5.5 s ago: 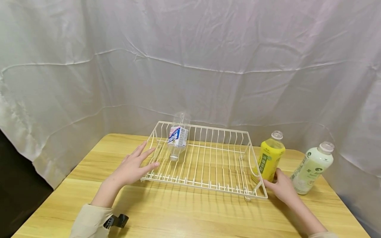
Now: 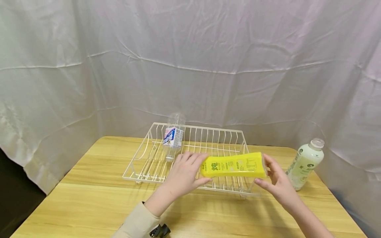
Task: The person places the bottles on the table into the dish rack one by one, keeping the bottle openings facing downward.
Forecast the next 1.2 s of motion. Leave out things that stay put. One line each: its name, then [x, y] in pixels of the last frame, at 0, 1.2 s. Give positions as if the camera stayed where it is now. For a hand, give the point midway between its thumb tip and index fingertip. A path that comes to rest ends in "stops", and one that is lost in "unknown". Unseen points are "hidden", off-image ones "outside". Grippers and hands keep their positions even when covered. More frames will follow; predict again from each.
yellow-labelled bottle: [229, 166] [244, 162]
left hand: [211, 166] [203, 162]
right hand: [258, 166] [271, 166]

